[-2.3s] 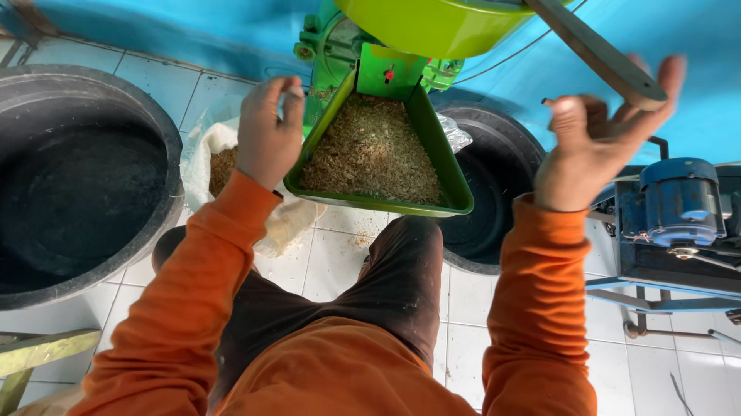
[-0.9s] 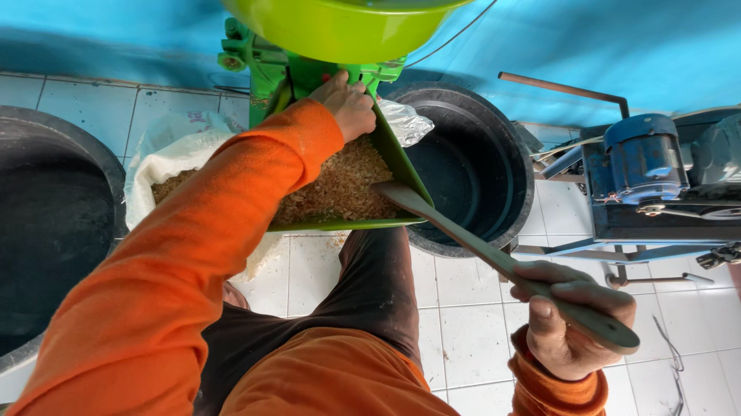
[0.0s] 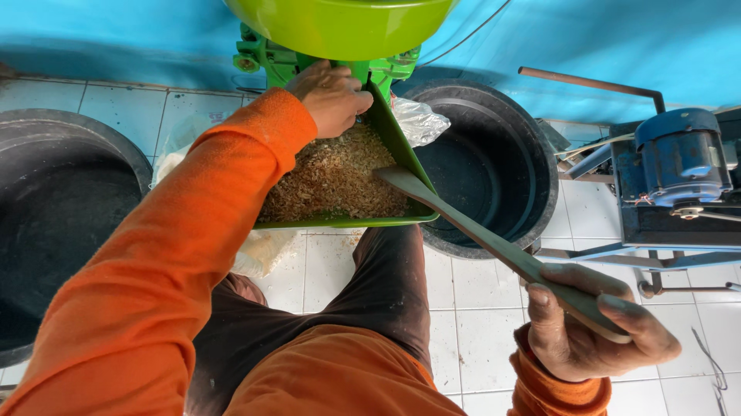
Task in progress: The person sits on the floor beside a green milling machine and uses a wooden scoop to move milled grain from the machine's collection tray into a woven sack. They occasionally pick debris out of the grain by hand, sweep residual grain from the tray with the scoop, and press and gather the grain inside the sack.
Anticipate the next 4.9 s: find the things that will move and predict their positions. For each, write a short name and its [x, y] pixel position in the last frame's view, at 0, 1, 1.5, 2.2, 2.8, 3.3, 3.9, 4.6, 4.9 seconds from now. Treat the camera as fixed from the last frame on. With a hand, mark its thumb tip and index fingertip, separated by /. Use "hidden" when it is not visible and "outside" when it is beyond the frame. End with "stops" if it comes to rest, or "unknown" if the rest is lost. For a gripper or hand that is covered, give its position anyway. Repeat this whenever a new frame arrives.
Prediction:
long wooden spatula: [480, 235] [385, 160] [375, 156] [361, 166] [390, 179] [388, 178] [358, 169] [370, 167] [354, 167]
left hand: [348, 114]/[351, 109] [64, 378]/[53, 394] [83, 306]/[66, 287] [294, 171]/[279, 138] [304, 170]/[294, 151] [297, 173]/[292, 156] [296, 178]/[289, 163] stops
right hand: [538, 286]/[606, 298] [399, 199]/[412, 190] [381, 202]/[387, 190] [366, 204]/[368, 191] [414, 233]/[416, 220] [417, 236]/[416, 221] [360, 201]/[356, 183] [372, 204]/[368, 186] [368, 215]/[363, 195]

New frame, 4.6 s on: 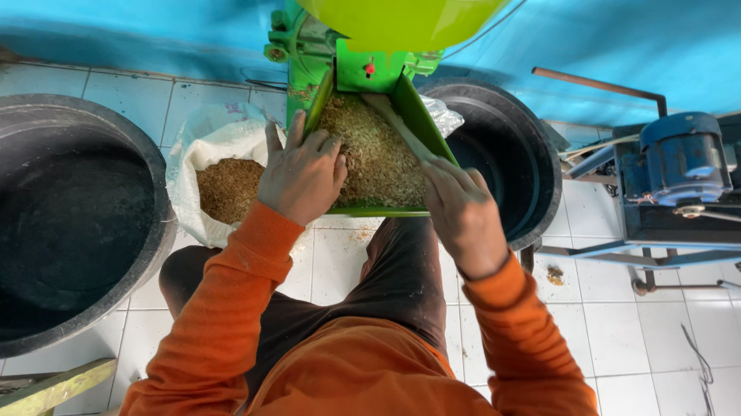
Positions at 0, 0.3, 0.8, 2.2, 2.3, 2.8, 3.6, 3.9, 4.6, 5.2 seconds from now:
long wooden spatula: [418, 148] [399, 149] [420, 153] [479, 191] [484, 191] [484, 178] [438, 162] [479, 207] [420, 168] [481, 176]
left hand: [340, 160]/[331, 145] [338, 161]/[329, 148] [338, 162]/[329, 149] [343, 115]/[339, 118] [351, 111]/[349, 108] [335, 116]/[353, 111] [340, 173]/[326, 167] [329, 178]/[317, 183] [324, 172]/[318, 175] [373, 155]/[376, 156]
right hand: [427, 181]/[426, 163] [419, 193]/[416, 173] [439, 198]/[437, 177] [542, 259]/[544, 235] [536, 252]/[540, 230] [516, 231]/[515, 204] [477, 219]/[478, 204] [557, 269]/[555, 237] [432, 197]/[430, 180] [539, 227]/[536, 210]

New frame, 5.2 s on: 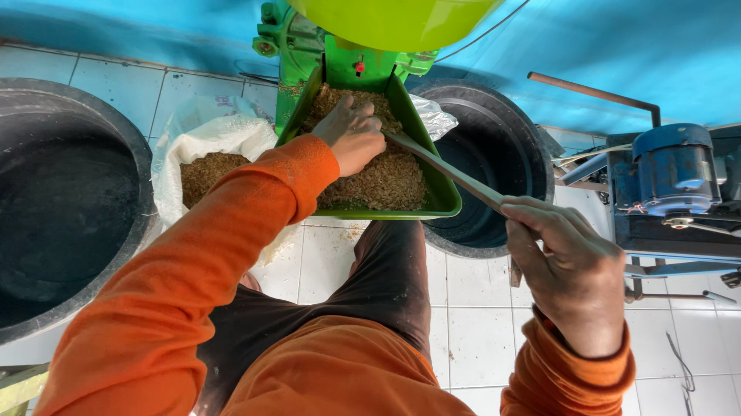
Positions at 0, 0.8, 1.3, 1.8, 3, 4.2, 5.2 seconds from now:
long wooden spatula: [463, 180] [443, 178] [404, 151] [376, 193] [378, 161] [410, 163] [402, 240]
left hand: [361, 153]/[364, 154] [322, 152]/[323, 149] [53, 313]/[43, 295] [107, 292]/[94, 267] [311, 149]/[323, 111] [309, 153]/[323, 122] [285, 132]/[294, 91]
right hand: [519, 234]/[516, 216] [469, 220]/[466, 201] [438, 203]/[438, 191] [409, 243]/[409, 224] [391, 208]/[391, 194] [423, 205]/[429, 194] [488, 326]/[497, 297]

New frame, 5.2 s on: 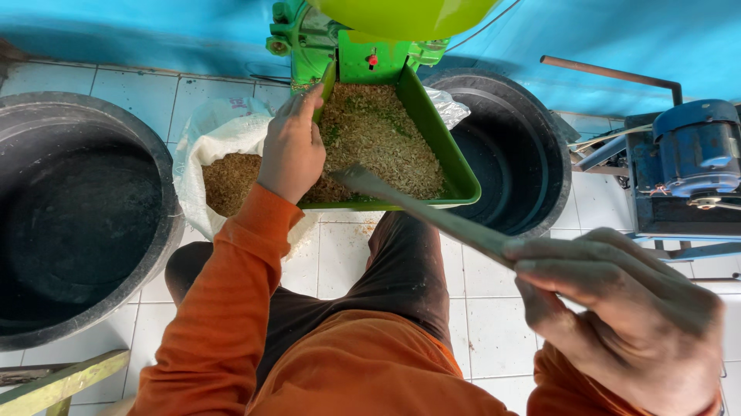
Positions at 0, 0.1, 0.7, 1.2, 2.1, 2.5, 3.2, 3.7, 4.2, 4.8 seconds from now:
long wooden spatula: [440, 220] [430, 232] [401, 175] [422, 171] [402, 150] [390, 145] [442, 155] [492, 164] [555, 200] [449, 148]
left hand: [310, 126]/[318, 85] [306, 123]/[316, 85] [313, 130]/[326, 114] [322, 151]/[330, 123] [327, 152]/[332, 126] [327, 153]/[331, 127] [327, 154]/[330, 126] [358, 171]/[362, 159] [381, 143]/[381, 147] [356, 167]/[349, 166]
right hand: [529, 298]/[539, 269] [519, 305]/[521, 269] [435, 225]/[439, 210] [433, 206]/[440, 199] [411, 188]/[419, 180] [396, 185]/[403, 175] [454, 183]/[459, 175] [552, 217]/[562, 204] [683, 250]/[694, 233] [474, 186]/[481, 177]

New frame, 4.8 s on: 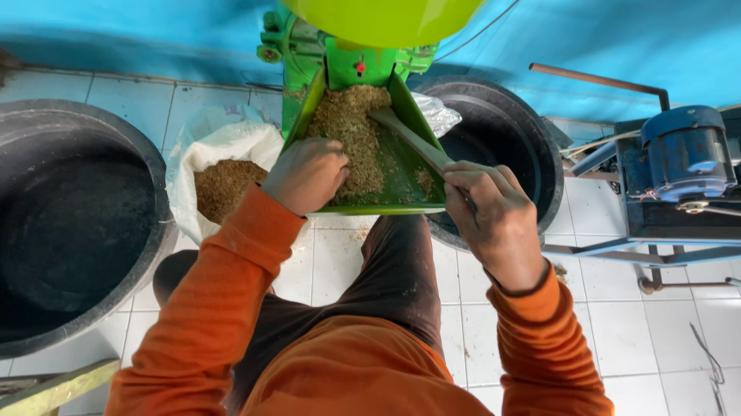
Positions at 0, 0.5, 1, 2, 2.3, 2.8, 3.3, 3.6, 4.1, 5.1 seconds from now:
long wooden spatula: [432, 156] [426, 166] [386, 145] [438, 159] [429, 153] [416, 149] [395, 152] [422, 180] [422, 168] [405, 156]
left hand: [344, 175]/[338, 174] [329, 172]/[343, 168] [325, 167]/[332, 166] [321, 163]/[322, 169] [317, 169]/[323, 170] [318, 168]/[325, 168] [322, 167]/[325, 168] [325, 166]/[327, 168] stops
right hand: [458, 193]/[463, 184] [442, 190]/[449, 184] [406, 184]/[409, 177] [464, 191]/[469, 182] [448, 178]/[454, 173] [434, 182]/[437, 172] [404, 193]/[405, 179] [451, 231]/[456, 220] [443, 205]/[448, 196] [417, 194]/[420, 172]

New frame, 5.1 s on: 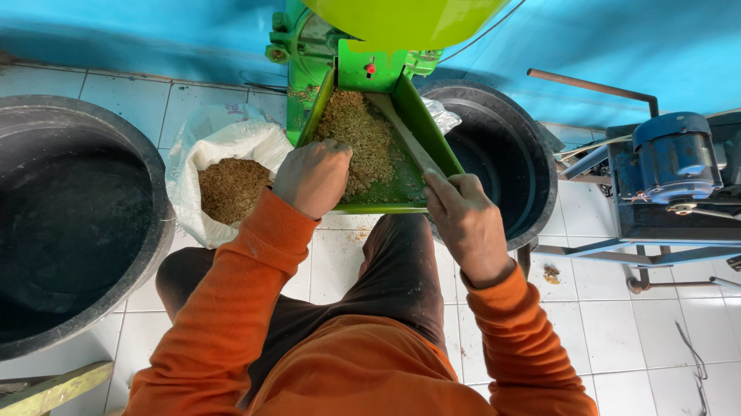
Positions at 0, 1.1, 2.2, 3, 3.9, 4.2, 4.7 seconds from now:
long wooden spatula: [419, 154] [430, 165] [426, 158] [410, 148] [429, 165] [418, 156] [412, 165]
right hand: [430, 192]/[434, 169] [449, 200]/[456, 181] [443, 194]/[447, 178] [418, 169]/[420, 153] [455, 211]/[461, 192] [427, 181]/[430, 164] [435, 207]/[442, 189]

